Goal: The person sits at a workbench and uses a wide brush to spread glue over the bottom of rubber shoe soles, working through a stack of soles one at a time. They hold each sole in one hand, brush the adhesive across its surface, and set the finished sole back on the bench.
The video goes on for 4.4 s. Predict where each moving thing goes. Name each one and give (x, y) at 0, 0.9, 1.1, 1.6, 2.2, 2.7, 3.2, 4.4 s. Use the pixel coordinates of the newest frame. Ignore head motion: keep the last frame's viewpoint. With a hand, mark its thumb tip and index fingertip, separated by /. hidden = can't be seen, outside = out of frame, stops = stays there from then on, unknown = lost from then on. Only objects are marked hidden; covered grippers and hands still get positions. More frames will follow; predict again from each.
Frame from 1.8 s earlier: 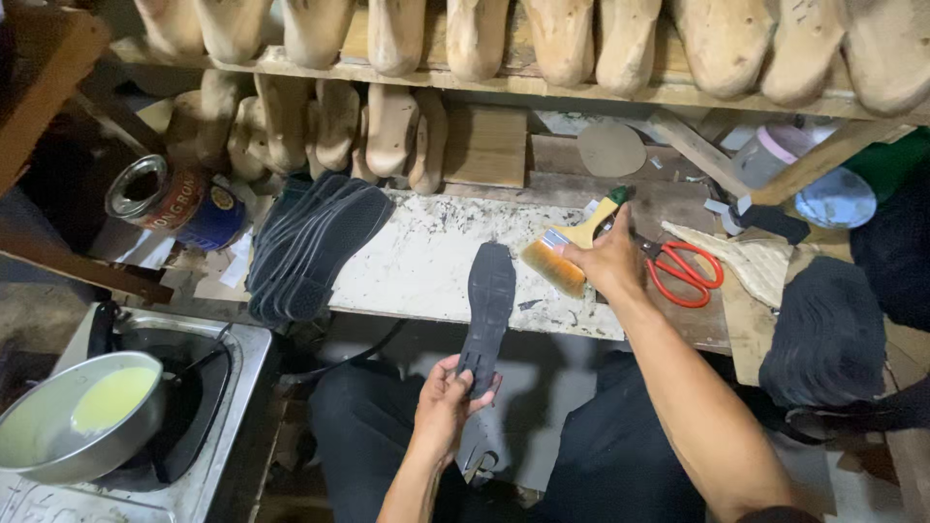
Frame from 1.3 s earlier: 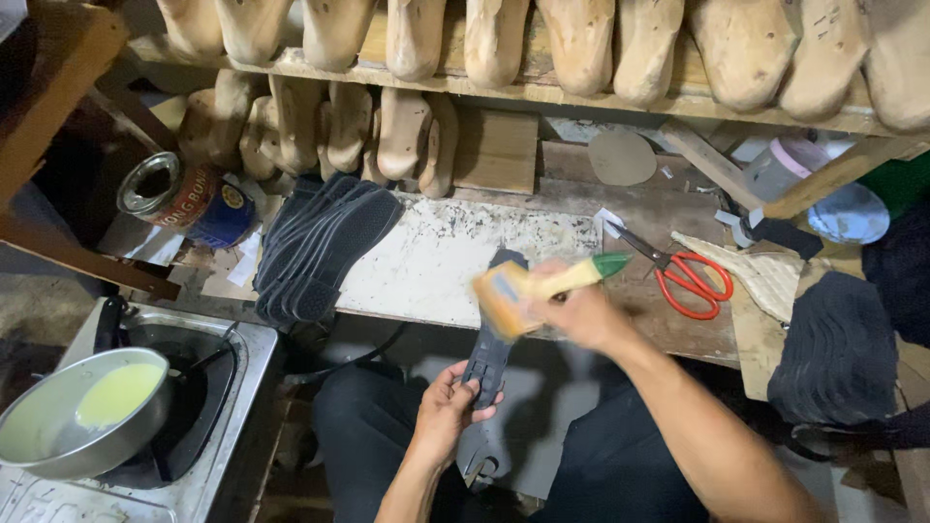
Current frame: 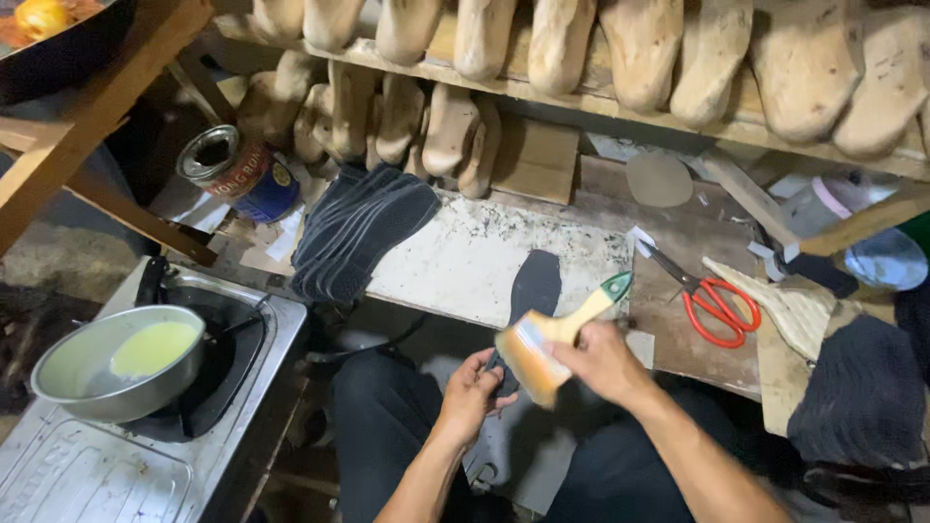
wide brush with green-tipped wooden handle: (552, 340) (541, 410) (545, 393) (543, 260) (598, 245) (554, 305) (532, 351) (545, 311)
black rubber shoe sole: (526, 317) (523, 315) (523, 311) (507, 335) (510, 306) (532, 317) (550, 307) (525, 329)
left hand: (501, 369)/(504, 351) (485, 341)/(520, 347) (481, 341)/(524, 344) (485, 381)/(483, 355) (481, 379)/(476, 345) (490, 353)/(493, 335) (511, 365)/(508, 347) (505, 378)/(493, 348)
right hand: (553, 334)/(559, 325) (544, 403)/(546, 388) (538, 403)/(544, 389) (522, 271)/(552, 275) (586, 253)/(599, 245) (553, 303)/(562, 296) (543, 356)/(547, 344) (541, 310)/(550, 306)

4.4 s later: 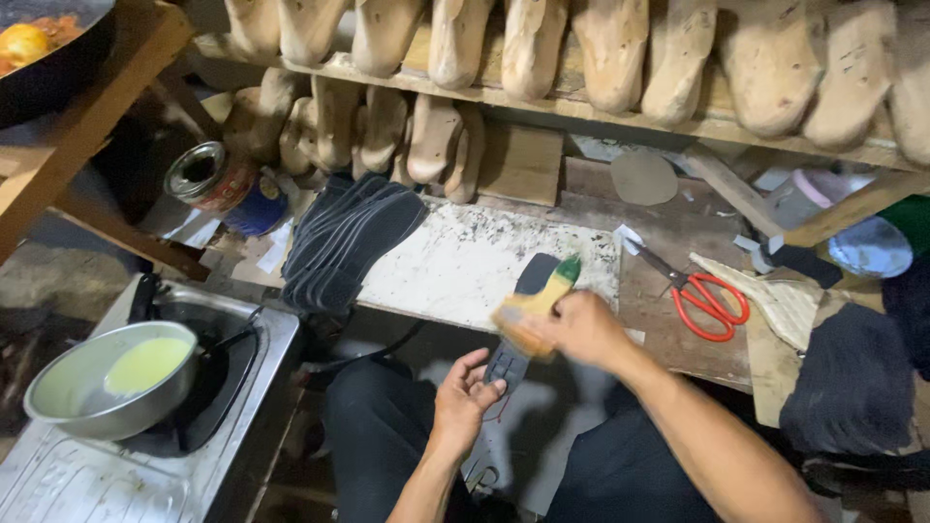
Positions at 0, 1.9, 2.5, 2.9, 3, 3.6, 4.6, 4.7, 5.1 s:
wide brush with green-tipped wooden handle: (535, 312) (610, 269) stops
stack of black rubber soles: (849, 381) (849, 381) (847, 388) (833, 370) (838, 373) (688, 441) outside outside outside
right hand: (533, 311)/(542, 307) (885, 384)/(911, 360) (858, 380)/(830, 376) (810, 349)/(800, 346) (815, 349)/(803, 351) (630, 485)/(692, 459) outside outside outside

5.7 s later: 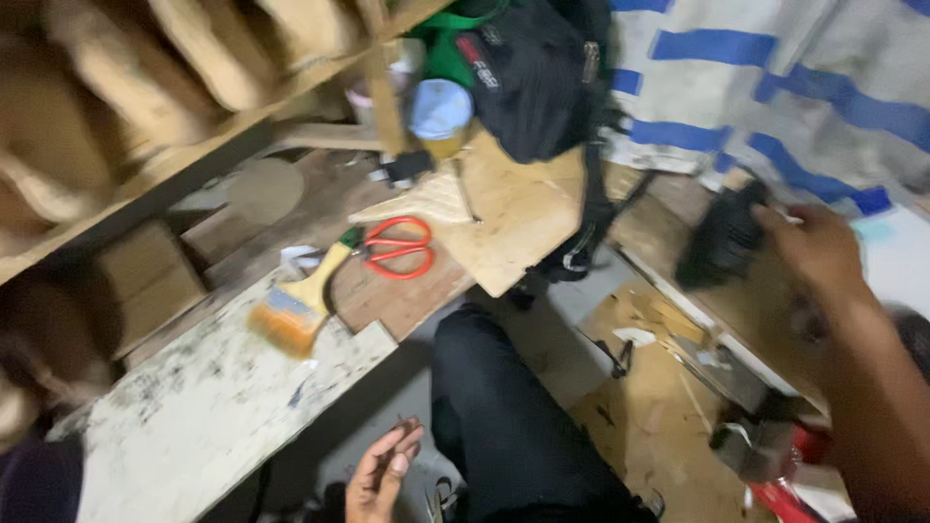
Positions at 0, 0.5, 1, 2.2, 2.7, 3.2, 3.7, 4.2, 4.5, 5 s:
wide brush with green-tipped wooden handle: (299, 301) (299, 301) (300, 297) (246, 474) (212, 356) (299, 484) (344, 419) (358, 517) (284, 424) (228, 292)
black rubber shoe sole: outside outside outside (314, 381) (304, 385) (303, 372) (326, 359) (327, 362) (329, 360) (314, 372)
left hand: (401, 454)/(403, 429) outside outside (339, 454)/(328, 433) (330, 449)/(321, 422) (340, 435)/(337, 408) (357, 426)/(351, 402) (350, 437)/(345, 411) (360, 425)/(343, 406) (347, 439)/(320, 421)
right hand: (763, 206)/(783, 225) (527, 266)/(525, 253) (322, 265)/(336, 227) (325, 425)/(313, 417) (278, 320)/(291, 306) (352, 429)/(348, 414) (390, 406)/(385, 390) (407, 486)/(389, 475) (349, 380)/(356, 363) (283, 262)/(308, 244)

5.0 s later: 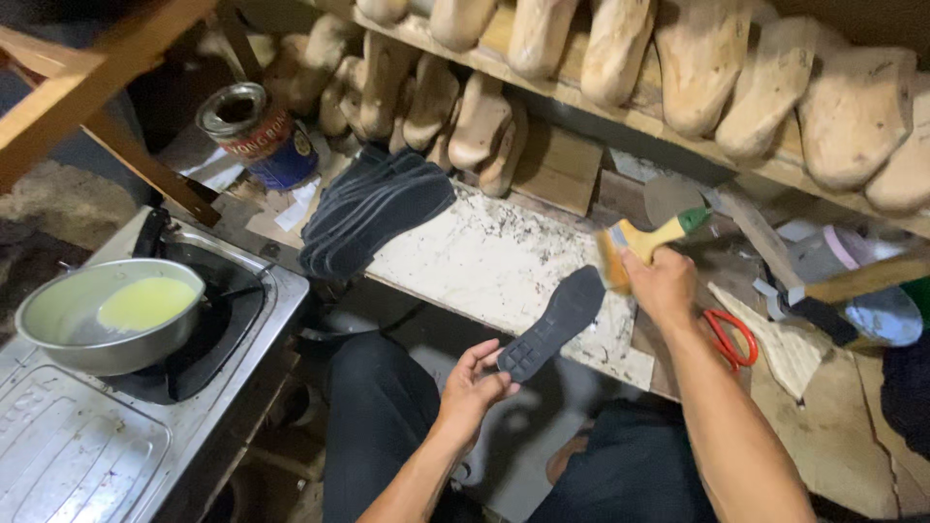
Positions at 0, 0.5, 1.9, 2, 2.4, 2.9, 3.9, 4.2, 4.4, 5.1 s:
wide brush with green-tipped wooden handle: (639, 244) (685, 261) (630, 281) (645, 278) (655, 308) (585, 256) (521, 350) (600, 226) (609, 249) (560, 238)
black rubber shoe sole: (555, 323) (534, 320) (539, 328) (544, 327) (532, 313) (517, 324) (530, 308) (522, 313) (522, 311) (490, 308)
left hand: (504, 375)/(498, 342) (473, 348)/(479, 346) (492, 375)/(490, 351) (500, 386)/(485, 341) (471, 361)/(491, 364) (464, 366)/(483, 378) (473, 364)/(489, 352) (472, 361)/(476, 343) (488, 381)/(478, 341) (451, 357)/(458, 346)
right hand: (616, 246)/(636, 255) (666, 264)/(658, 258) (612, 287)/(623, 290) (628, 286)/(637, 276) (629, 310)/(631, 305) (572, 268)/(586, 270) (522, 369)/(524, 352) (587, 237)/(604, 248) (595, 262)/(604, 262) (552, 245)/(558, 250)

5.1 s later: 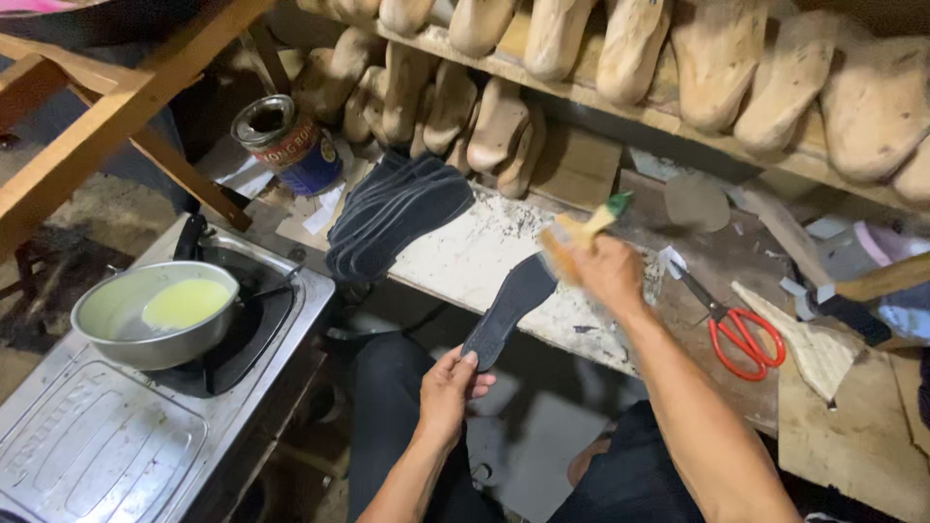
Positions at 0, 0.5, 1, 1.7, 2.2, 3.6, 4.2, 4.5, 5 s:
wide brush with green-tipped wooden handle: (578, 238) (586, 265) (675, 292) (644, 323) (644, 323) (548, 308) (562, 367) (563, 388) (584, 381)
black rubber shoe sole: (509, 308) (530, 321) (533, 312) (684, 388) (827, 406) stops
black rubber shoe sole: (410, 224) (410, 224) (410, 224) (410, 224) (410, 224) (527, 334) (549, 317) (560, 313) (572, 313)
left hand: (471, 357)/(477, 346) (493, 375)/(500, 353) (476, 361)/(477, 340) (606, 462)/(612, 422) (426, 283)/(422, 253) (489, 386)/(495, 359) (494, 367)/(499, 345) (505, 359)/(511, 341) (510, 363)/(517, 343)
right hand: (570, 245)/(577, 250) (579, 274)/(582, 264) (652, 294)/(656, 290) (689, 391)/(712, 364) (744, 391)/(752, 376) (542, 324)/(556, 315) (547, 375)/(553, 363) (545, 390)/(548, 372) (558, 397)/(559, 374)

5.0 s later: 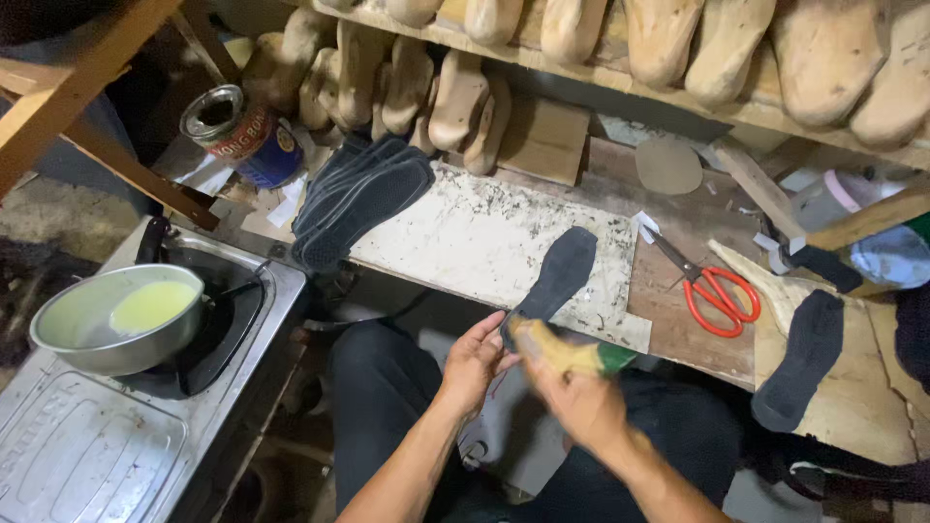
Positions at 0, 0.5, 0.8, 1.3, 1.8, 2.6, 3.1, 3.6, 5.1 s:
wide brush with green-tipped wooden handle: (559, 353) (546, 344) (624, 206) (608, 236) (651, 225) (484, 359) (631, 212) (602, 262) (611, 249)
black rubber shoe sole: (551, 288) (552, 290) (550, 293) (543, 302) (516, 283) (513, 293) (526, 279) (543, 320) (530, 322)
left hand: (494, 342)/(501, 322) (495, 336)/(503, 320) (504, 338)/(507, 322) (494, 344)/(497, 326) (479, 330)/(482, 313) (444, 327)/(482, 316) (484, 338)/(484, 317) (488, 359)/(491, 331) (482, 352)/(491, 332)
right hand: (540, 372)/(540, 349) (541, 360)/(547, 341) (608, 220)/(623, 227) (597, 245)/(610, 246) (626, 233)/(626, 236) (488, 376)/(489, 357) (615, 220)/(625, 223) (594, 270)/(605, 278) (607, 257)/(628, 262)

